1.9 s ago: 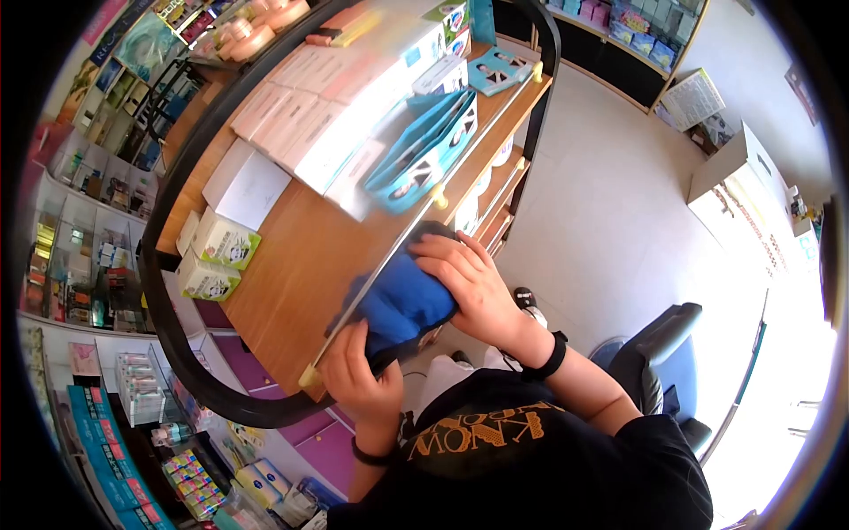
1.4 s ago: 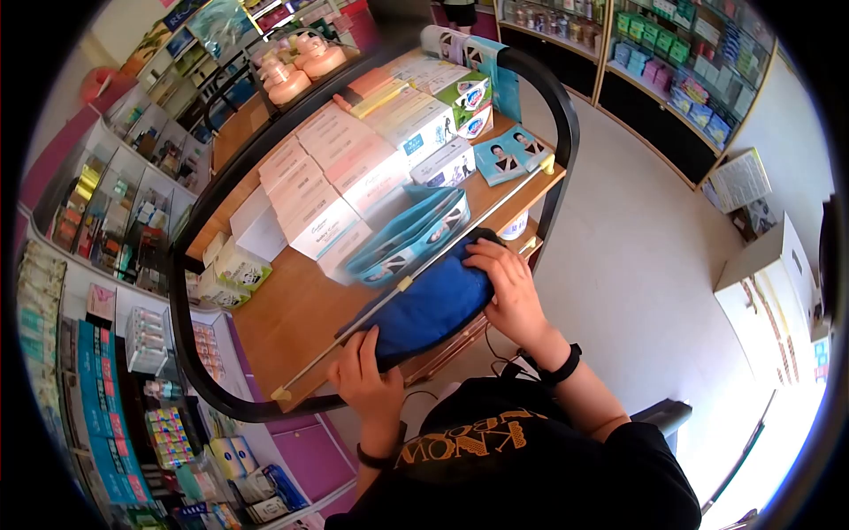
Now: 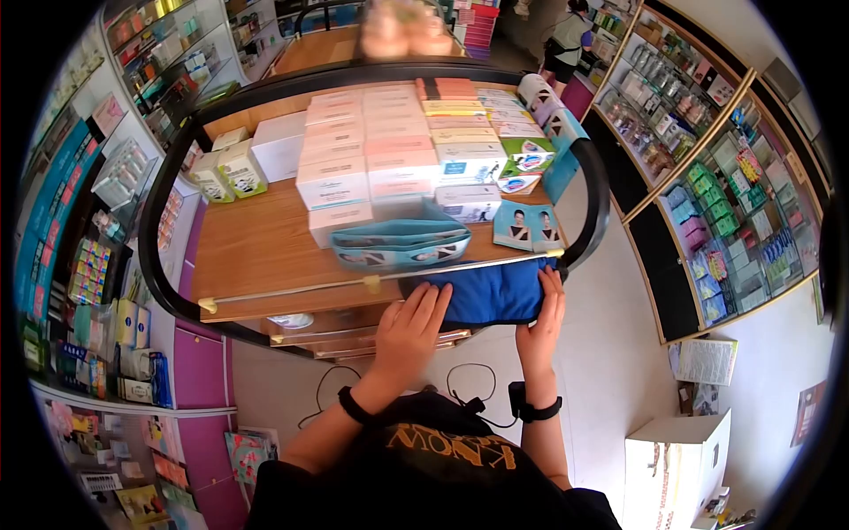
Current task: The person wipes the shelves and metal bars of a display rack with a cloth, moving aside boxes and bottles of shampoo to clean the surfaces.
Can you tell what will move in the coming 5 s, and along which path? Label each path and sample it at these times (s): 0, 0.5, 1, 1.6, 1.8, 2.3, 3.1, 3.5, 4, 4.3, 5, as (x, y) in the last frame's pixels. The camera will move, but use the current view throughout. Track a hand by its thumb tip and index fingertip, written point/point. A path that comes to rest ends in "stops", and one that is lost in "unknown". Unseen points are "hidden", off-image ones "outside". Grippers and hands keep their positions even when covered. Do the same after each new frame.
blue cleaning cloth: (487, 293) (435, 306) (499, 292) (468, 298) (431, 304) (454, 300) (495, 291) (461, 297) (474, 293) (468, 297) (352, 315)
left hand: (430, 316)/(446, 285) (395, 328)/(409, 297) (454, 309)/(473, 285) (418, 314)/(432, 287) (394, 325)/(406, 296) (410, 320)/(423, 289) (441, 306)/(462, 281) (408, 319)/(424, 286) (428, 312)/(446, 284) (417, 311)/(435, 288) (306, 332)/(304, 296)
right hand: (532, 309)/(540, 269) (460, 328)/(460, 286) (516, 298)/(535, 266) (492, 304)/(501, 280) (447, 303)/(455, 282) (472, 290)/(487, 281) (519, 282)/(538, 267) (481, 295)/(502, 270) (486, 288)/(505, 260) (482, 291)/(500, 265) (380, 313)/(391, 299)

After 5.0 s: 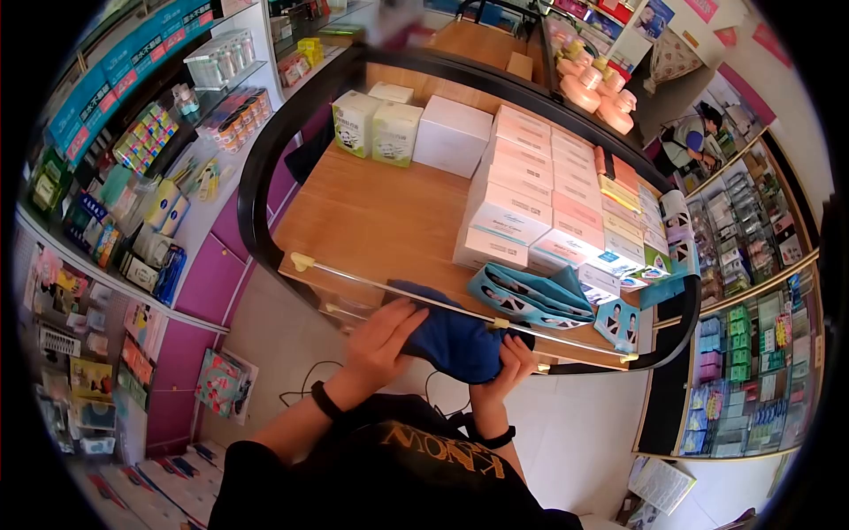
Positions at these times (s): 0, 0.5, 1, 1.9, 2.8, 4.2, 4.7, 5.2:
blue cleaning cloth: (455, 341) (513, 350) (485, 349) (536, 359) (563, 367) (558, 378) (514, 380) (432, 360)
left hand: (401, 337)/(424, 307) (461, 343)/(476, 331) (451, 341)/(459, 330) (502, 357)/(525, 355) (524, 369)/(546, 363) (488, 387)/(512, 372) (465, 383)/(487, 375) (391, 356)/(406, 344)
right hand: (473, 345)/(496, 340) (552, 357)/(569, 344) (497, 366)/(519, 345) (533, 370)/(566, 356) (564, 383)/(592, 364) (585, 375)/(605, 357) (545, 389)/(560, 364) (469, 386)/(468, 358)

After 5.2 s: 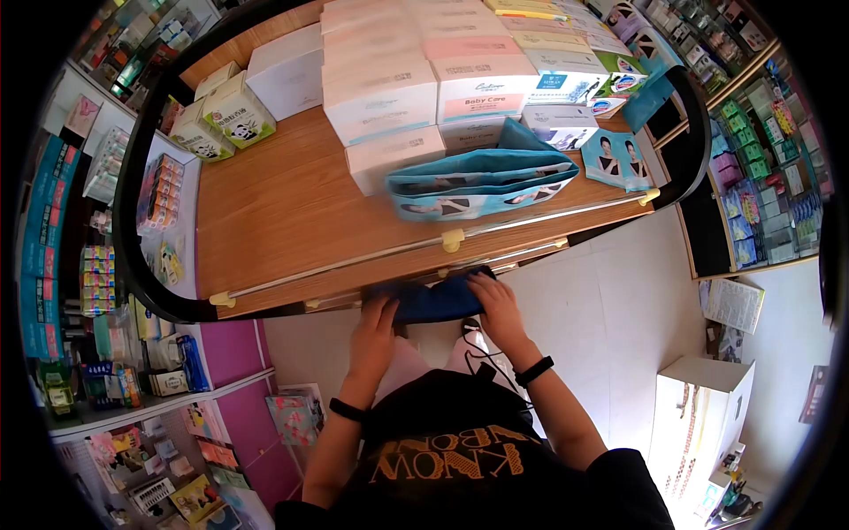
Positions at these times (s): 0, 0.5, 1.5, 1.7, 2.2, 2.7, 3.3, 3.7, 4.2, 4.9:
blue cleaning cloth: (434, 299) (425, 294) (372, 300) (391, 296) (408, 292) (345, 313) (351, 311) (363, 304) (332, 309) (387, 294)
left hand: (389, 320)/(396, 300) (387, 313)/(391, 287) (342, 324)/(336, 297) (365, 318)/(362, 293) (384, 312)/(385, 290) (323, 334)/(313, 311) (326, 329)/(327, 305) (330, 324)/(332, 299) (315, 328)/(308, 301) (361, 313)/(357, 289)
right hand: (489, 304)/(470, 277) (474, 298)/(456, 274) (421, 301)/(397, 280) (447, 299)/(422, 276) (446, 308)/(426, 281) (391, 318)/(366, 297) (392, 318)/(370, 294) (408, 313)/(393, 284) (359, 320)/(339, 292) (427, 307)/(410, 274)

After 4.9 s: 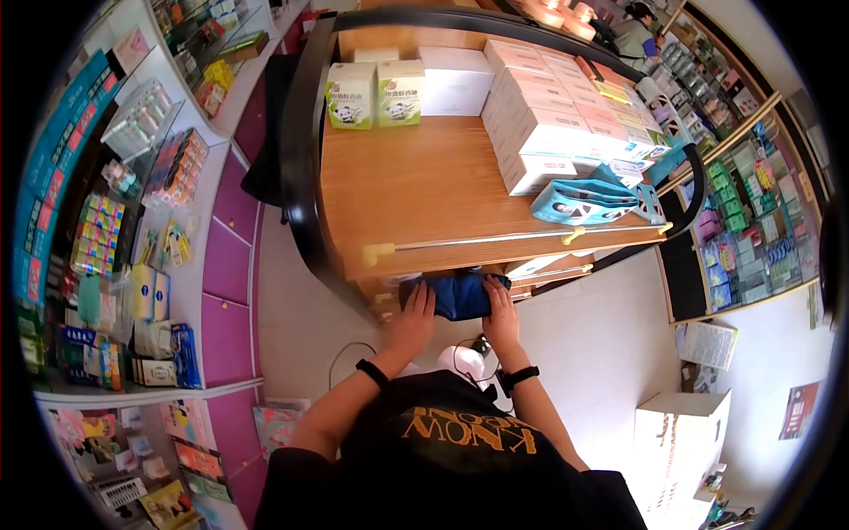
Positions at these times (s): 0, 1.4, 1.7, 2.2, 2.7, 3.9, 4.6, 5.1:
blue cleaning cloth: (458, 294) (451, 298) (432, 303) (399, 305) (424, 300) (458, 307) (422, 304) (418, 307)
left hand: (427, 311)/(428, 287) (417, 312)/(421, 286) (400, 321)/(405, 294) (381, 325)/(369, 293) (384, 320)/(372, 288) (420, 323)/(431, 301) (393, 326)/(399, 302) (390, 326)/(396, 302)
right hand: (491, 309)/(484, 277) (482, 311)/(473, 280) (466, 314)/(455, 284) (428, 315)/(414, 289) (468, 314)/(460, 283) (497, 315)/(489, 294) (452, 304)/(435, 281) (448, 312)/(427, 290)

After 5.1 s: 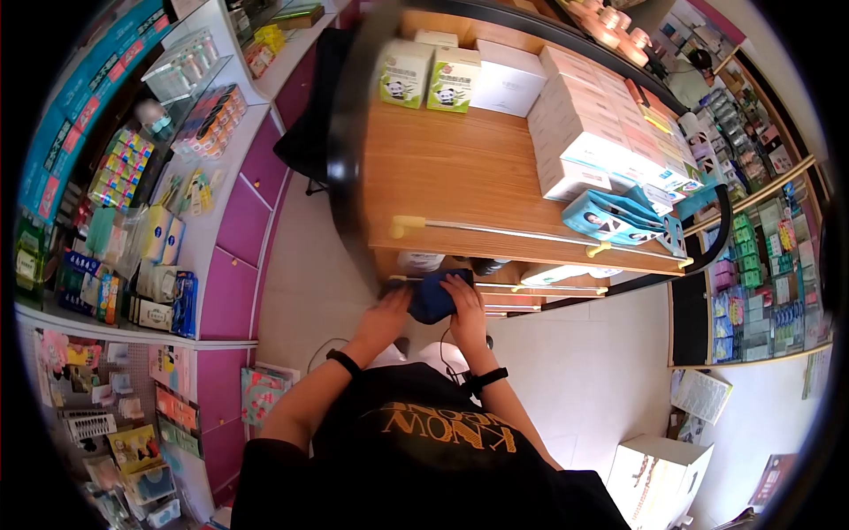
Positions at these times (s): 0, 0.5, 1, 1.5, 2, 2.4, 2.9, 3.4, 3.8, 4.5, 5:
blue cleaning cloth: (430, 295) (474, 296) (424, 292) (428, 299) (461, 297) (432, 300) (453, 299) (472, 301) (485, 303) (560, 303) (569, 301)
left hand: (398, 310)/(409, 286) (434, 311)/(445, 286) (399, 309)/(410, 290) (406, 310)/(412, 294) (416, 311)/(432, 288) (398, 312)/(410, 289) (422, 308)/(426, 287) (451, 303)/(449, 285) (472, 310)/(466, 286) (544, 314)/(543, 297) (546, 308)/(546, 298)
right hand: (459, 307)/(443, 280) (509, 313)/(505, 280) (438, 316)/(427, 283) (451, 315)/(433, 288) (497, 316)/(499, 284) (464, 316)/(459, 286) (487, 316)/(478, 287) (512, 313)/(499, 292) (526, 312)/(511, 300) (589, 313)/(581, 299) (594, 312)/(594, 289)

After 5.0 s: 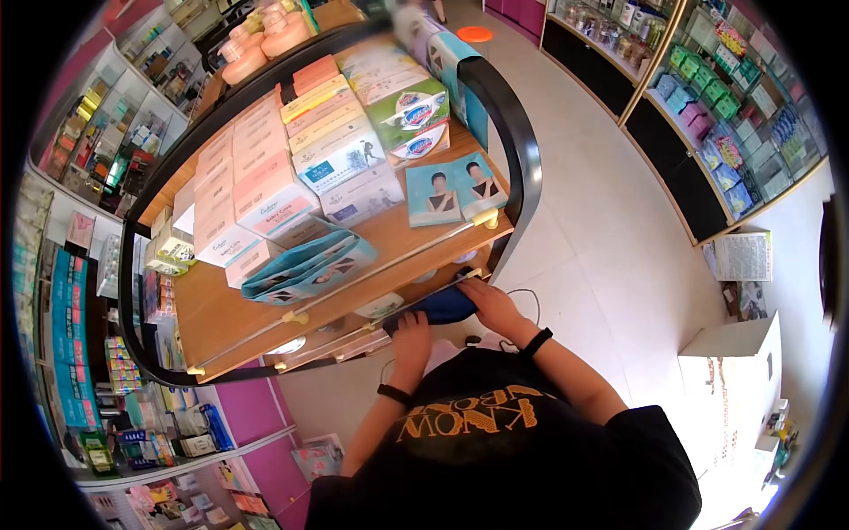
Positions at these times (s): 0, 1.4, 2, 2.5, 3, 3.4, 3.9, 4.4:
blue cleaning cloth: (439, 306) (449, 305) (447, 307) (409, 325) (413, 321) (447, 306) (467, 289) (458, 291)
left hand: (421, 324)/(417, 314) (435, 324)/(433, 306) (431, 323)/(431, 307) (390, 345)/(387, 329) (391, 344)/(389, 331) (424, 327)/(422, 311) (447, 317)/(446, 303) (427, 323)/(425, 313)
right hand: (477, 302)/(460, 280) (476, 308)/(460, 278) (475, 308)/(458, 280) (438, 322)/(416, 294) (449, 317)/(428, 291) (481, 308)/(467, 282) (494, 294)/(487, 268) (491, 292)/(487, 260)

